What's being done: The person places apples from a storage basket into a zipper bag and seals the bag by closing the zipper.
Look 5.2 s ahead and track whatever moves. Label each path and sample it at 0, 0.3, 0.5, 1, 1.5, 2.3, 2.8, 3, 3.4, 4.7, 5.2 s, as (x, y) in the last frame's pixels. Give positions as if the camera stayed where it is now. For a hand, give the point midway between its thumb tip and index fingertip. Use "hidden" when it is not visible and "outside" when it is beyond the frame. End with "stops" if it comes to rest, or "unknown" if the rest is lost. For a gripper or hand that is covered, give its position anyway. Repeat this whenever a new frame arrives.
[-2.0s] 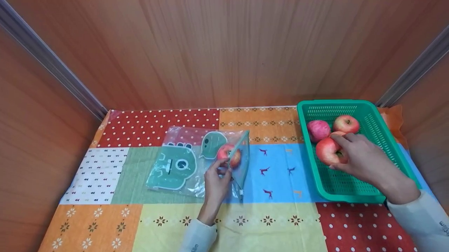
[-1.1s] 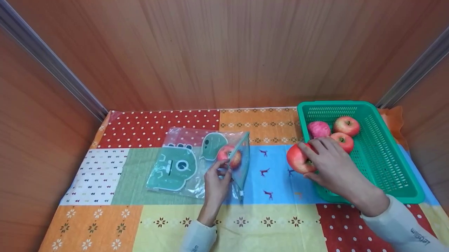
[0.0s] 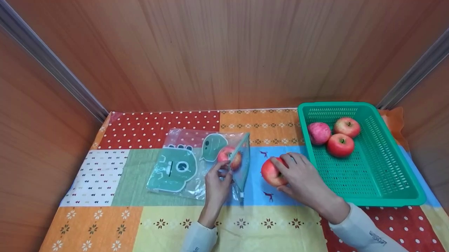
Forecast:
red apple: (229, 158) (229, 158) (229, 158) (229, 158) (229, 158) (224, 155) (220, 153) (219, 152) (216, 152) stops
red apple: (274, 172) (271, 173) (269, 173) (262, 170) (253, 168) (245, 167) (242, 163) (241, 162) (237, 160) stops
right hand: (271, 175) (267, 176) (264, 175) (257, 172) (249, 169) (240, 167) (236, 162) (235, 161) (234, 158) (255, 162) (267, 161)

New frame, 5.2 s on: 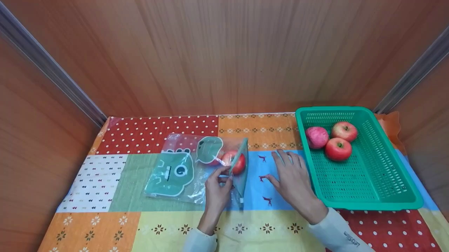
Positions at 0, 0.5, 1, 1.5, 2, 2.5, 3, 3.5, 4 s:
right hand: (266, 165) (287, 160) (308, 154) (322, 147) (333, 143) (336, 144) (333, 147) stops

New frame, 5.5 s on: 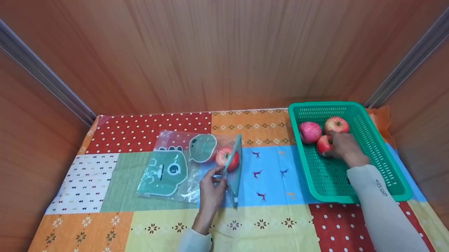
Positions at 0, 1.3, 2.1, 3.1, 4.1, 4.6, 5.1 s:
red apple: (328, 146) (328, 154) (323, 146) (276, 161) (247, 174) (241, 174) (236, 173)
right hand: (322, 145) (321, 155) (319, 146) (272, 164) (241, 175) (235, 176) (229, 172)

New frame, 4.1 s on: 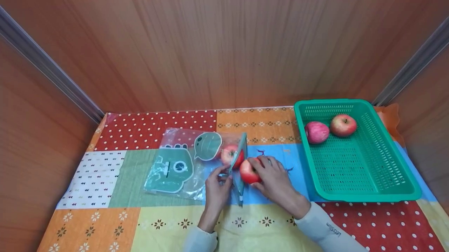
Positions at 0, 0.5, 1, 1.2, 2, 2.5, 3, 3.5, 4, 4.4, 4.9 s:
red apple: (232, 157) (232, 157) (228, 151) (228, 149) (223, 146) stops
red apple: (252, 172) (246, 172) (242, 171) (241, 170) (237, 167) (230, 165) stops
right hand: (246, 173) (240, 173) (234, 169) (233, 169) (233, 166) (230, 166) (229, 166) (245, 165) (268, 158) (288, 147) (307, 135)

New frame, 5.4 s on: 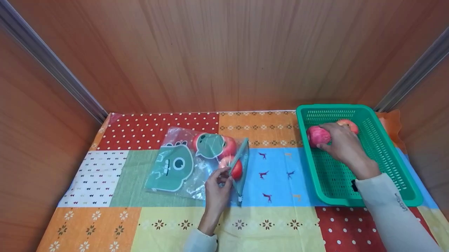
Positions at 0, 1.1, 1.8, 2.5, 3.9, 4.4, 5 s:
pink apple: (319, 137) (317, 135) (320, 138) (322, 140) (324, 148) (326, 155) (328, 150)
right hand: (314, 137) (312, 136) (317, 138) (318, 139) (320, 148) (320, 152) (323, 151)

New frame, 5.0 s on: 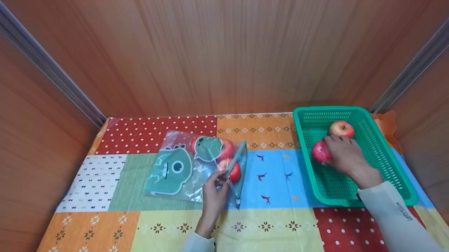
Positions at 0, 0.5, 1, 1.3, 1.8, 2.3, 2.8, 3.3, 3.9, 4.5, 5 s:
red apple: (229, 171) (229, 171) (229, 171) (229, 171) (229, 171) (229, 171) (226, 171) (219, 171) (213, 171) stops
pink apple: (324, 152) (320, 149) (300, 153) (277, 166) (260, 171) (251, 173) (248, 172) (243, 172) (238, 171) (236, 168) (234, 167)
right hand: (320, 153) (318, 151) (297, 158) (274, 168) (257, 173) (248, 175) (245, 172) (240, 171) (234, 170) stops

